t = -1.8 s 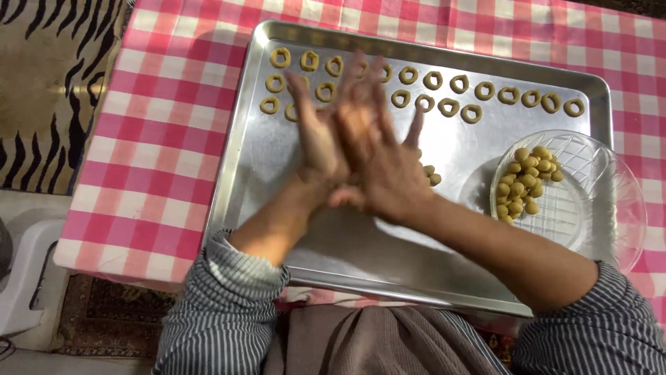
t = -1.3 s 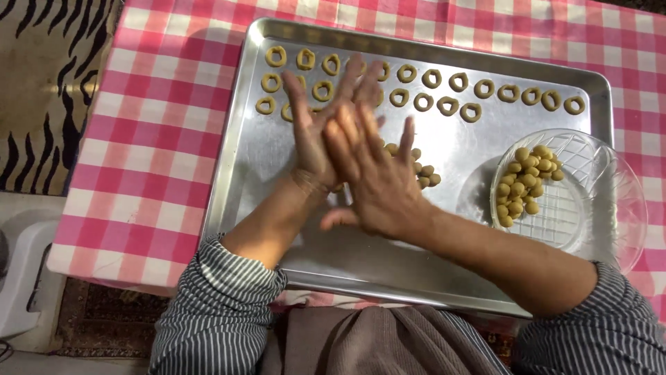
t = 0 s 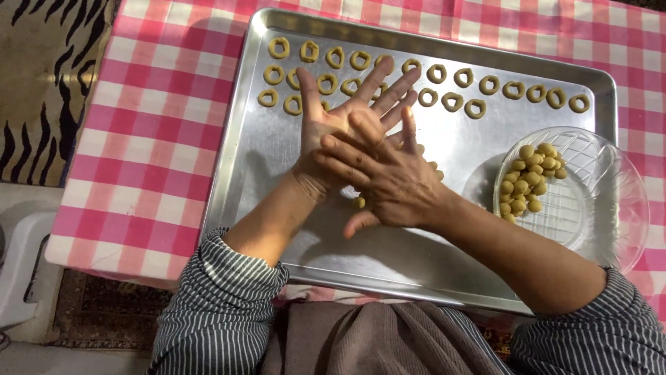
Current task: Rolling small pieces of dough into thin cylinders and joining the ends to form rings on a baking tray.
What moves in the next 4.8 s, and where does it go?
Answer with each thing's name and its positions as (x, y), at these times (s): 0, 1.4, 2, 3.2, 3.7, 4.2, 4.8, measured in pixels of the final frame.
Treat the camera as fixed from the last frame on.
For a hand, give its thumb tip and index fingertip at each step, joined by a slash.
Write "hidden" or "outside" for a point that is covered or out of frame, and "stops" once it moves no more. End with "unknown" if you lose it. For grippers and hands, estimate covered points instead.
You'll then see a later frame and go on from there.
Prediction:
small yellow dough piece: hidden (321, 126) hidden (321, 122) (339, 122) (330, 125) (351, 126)
left hand: (299, 69)/(391, 58) (290, 69)/(382, 49) (293, 68)/(383, 52) (290, 69)/(385, 51) (295, 67)/(391, 50) (294, 72)/(388, 51) (292, 66)/(388, 43)
right hand: (345, 241)/(317, 155) (342, 232)/(319, 140) (340, 236)/(321, 140) (342, 228)/(316, 138) (352, 197)/(335, 101) (348, 200)/(332, 110) (349, 215)/(323, 128)

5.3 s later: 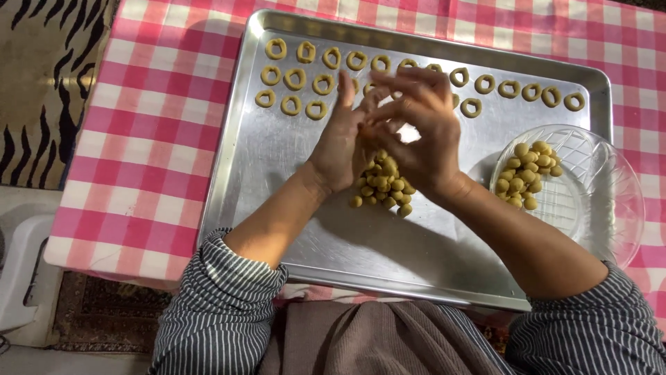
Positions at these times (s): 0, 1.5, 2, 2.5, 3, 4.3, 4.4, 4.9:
small yellow dough piece: (363, 127) (354, 115) (345, 106) (344, 116) hidden hidden hidden hidden
small yellow dough piece: hidden hidden hidden hidden hidden hidden (337, 118) (351, 131)
left hand: (338, 75)/(404, 72) (347, 102)/(346, 100) (342, 96)/(341, 91) (338, 113)/(339, 106) (331, 122)/(337, 122) (280, 68)/(365, 34) (274, 69)/(351, 39) (298, 66)/(391, 62)
right hand: (362, 124)/(373, 120) (364, 97)/(369, 90) (346, 90)/(348, 90) (347, 107)/(350, 104) (348, 109)/(348, 104) (329, 217)/(335, 108) (322, 233)/(323, 136) (352, 186)/(356, 77)

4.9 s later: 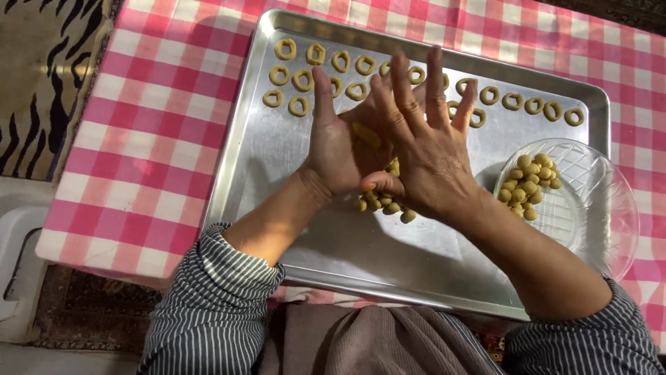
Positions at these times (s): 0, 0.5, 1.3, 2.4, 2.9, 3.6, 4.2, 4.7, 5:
small yellow dough piece: (366, 134) hidden hidden hidden hidden hidden (351, 133) (329, 131) (329, 130)
left hand: (316, 67)/(410, 67) (304, 72)/(392, 62) (309, 68)/(401, 63) (310, 69)/(400, 63) (315, 71)/(406, 63) (316, 71)/(409, 66) (313, 70)/(408, 65) stops
right hand: (366, 190)/(374, 81) (336, 244)/(325, 148) (339, 240)/(317, 150) (343, 233)/(331, 140) (347, 215)/(337, 120) (352, 223)/(342, 121) (354, 206)/(353, 103) (341, 237)/(322, 145) (344, 224)/(326, 138)

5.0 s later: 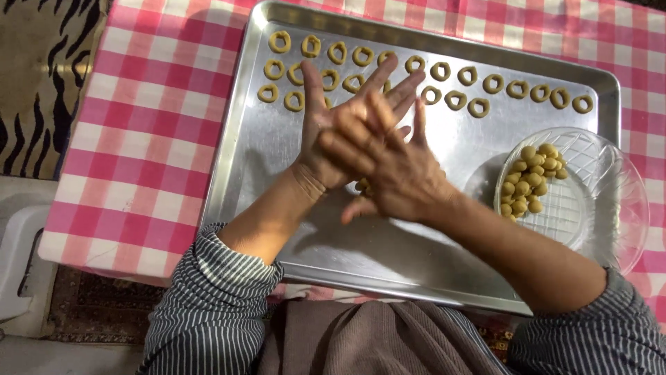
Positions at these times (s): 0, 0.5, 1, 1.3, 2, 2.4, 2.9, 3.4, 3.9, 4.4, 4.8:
small yellow dough piece: (323, 127) (323, 124) (338, 132) (330, 136) (392, 115) (400, 89) (380, 102) (389, 113) (390, 113) (391, 111) (380, 118)
left hand: (303, 65)/(398, 56) (298, 63)/(391, 49) (301, 67)/(399, 53) (300, 64)/(398, 49) (372, 84)/(425, 82) (398, 105)/(399, 88) (374, 71)/(371, 65) (389, 96)/(386, 88) (391, 105)/(386, 99) (389, 102)/(384, 95) (377, 114)/(374, 111)
right hand: (340, 223)/(320, 135) (338, 243)/(318, 149) (344, 213)/(336, 109) (344, 219)/(329, 120) (384, 117)/(393, 112) (395, 112)/(379, 98) (390, 117)/(396, 106) (398, 102)/(397, 85) (392, 99)/(395, 96) (394, 99)/(393, 101) (385, 111)/(383, 106)

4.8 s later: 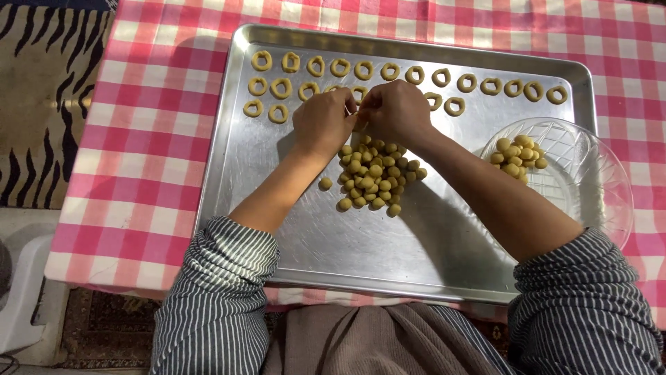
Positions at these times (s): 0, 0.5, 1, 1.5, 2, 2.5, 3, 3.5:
small yellow dough piece: hidden hidden (371, 148) (344, 132) (345, 132) (346, 133) (348, 134) hidden
left hand: (356, 117)/(352, 115) (349, 97)/(350, 91) (359, 89)/(361, 79) (291, 82)/(376, 61) (268, 82)/(339, 47) (280, 81)/(357, 51) (300, 84)/(379, 68) (296, 75)/(398, 70)
right hand: (363, 114)/(361, 109) (365, 107)/(361, 111) (373, 145)/(368, 138) (326, 198)/(343, 99) (311, 230)/(327, 130) (312, 233)/(328, 138) (331, 195)/(353, 107) (328, 226)/(327, 131)

